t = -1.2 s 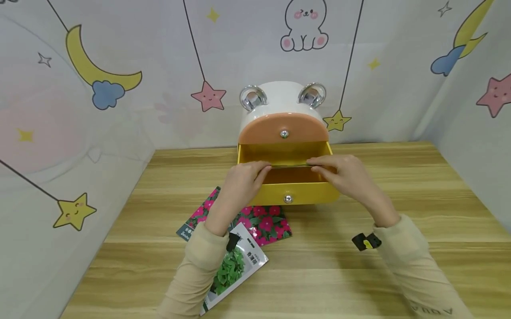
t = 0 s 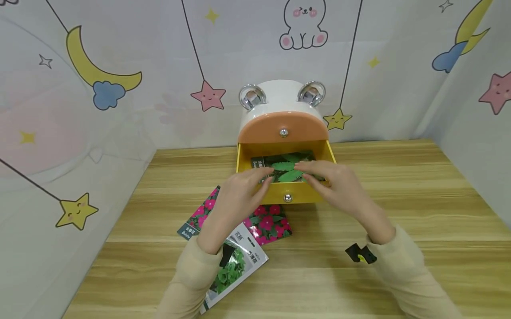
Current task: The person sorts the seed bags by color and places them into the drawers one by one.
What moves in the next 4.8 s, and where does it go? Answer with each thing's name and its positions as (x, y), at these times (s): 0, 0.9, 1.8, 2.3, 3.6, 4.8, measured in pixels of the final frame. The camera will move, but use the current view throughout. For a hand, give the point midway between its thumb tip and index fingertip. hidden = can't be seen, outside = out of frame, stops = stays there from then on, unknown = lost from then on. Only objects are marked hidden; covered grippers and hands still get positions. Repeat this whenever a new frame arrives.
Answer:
white seed packet with green herbs: (233, 267) (233, 267) (233, 267) (233, 267) (226, 256) (222, 252)
left hand: (269, 175) (267, 217) (244, 250) (237, 265) (227, 275) (222, 272)
right hand: (295, 174) (274, 209) (252, 243) (244, 256) (239, 260) (237, 256)

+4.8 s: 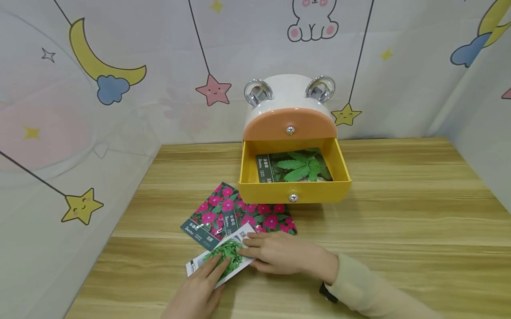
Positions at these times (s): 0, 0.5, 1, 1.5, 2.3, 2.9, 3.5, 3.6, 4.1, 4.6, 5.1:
white seed packet with green herbs: (224, 257) (223, 252) (233, 246) (245, 242) (272, 233) (285, 219) (291, 191) (291, 186) (292, 169) stops
left hand: (225, 271) (210, 266) (218, 257) (221, 255) (244, 248) (258, 233) (264, 200) (264, 195) (268, 177) (268, 170) (272, 166)
right hand: (241, 256) (245, 246) (255, 240) (272, 238) (300, 232) (318, 223) (323, 199) (322, 194) (318, 175) (315, 169) (312, 166)

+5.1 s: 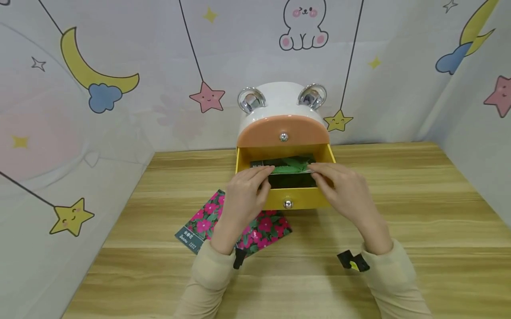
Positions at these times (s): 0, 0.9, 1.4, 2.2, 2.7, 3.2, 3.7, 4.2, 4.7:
left hand: (266, 172) (269, 172) (271, 181) (287, 206) (291, 210) (289, 207) stops
right hand: (305, 171) (305, 170) (310, 167) (322, 151) (325, 137) (323, 131) stops

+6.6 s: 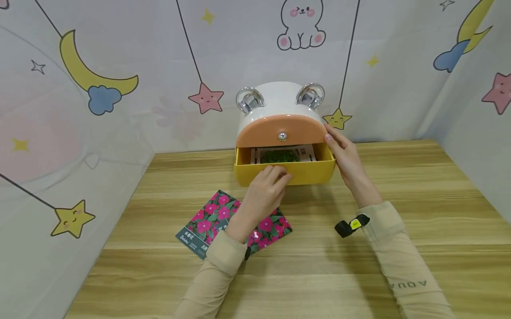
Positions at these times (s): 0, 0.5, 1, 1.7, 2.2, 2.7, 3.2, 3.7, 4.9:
yellow drawer: (284, 168) (284, 165) (283, 162) (283, 159) stops
left hand: (284, 179) (283, 174) (283, 170) (282, 164) (281, 162) (281, 161) (279, 163) (275, 177) (282, 181)

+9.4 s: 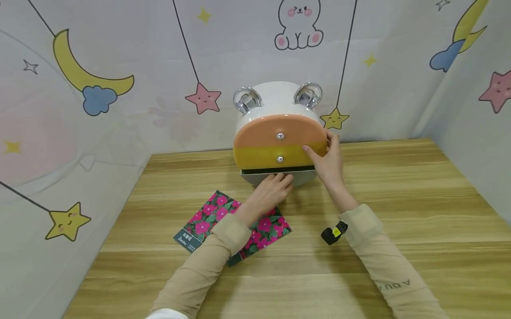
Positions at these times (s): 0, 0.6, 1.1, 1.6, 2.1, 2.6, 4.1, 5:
grey-green drawer: (279, 177) (282, 178) (283, 181) (283, 184) (285, 187) stops
left hand: (281, 185) (282, 191) (284, 197) (285, 203) (285, 209) (285, 212) (259, 241) (247, 243)
right hand: (308, 138) (314, 138) (318, 136) (318, 136) (318, 136) (318, 136) (305, 187) (271, 240)

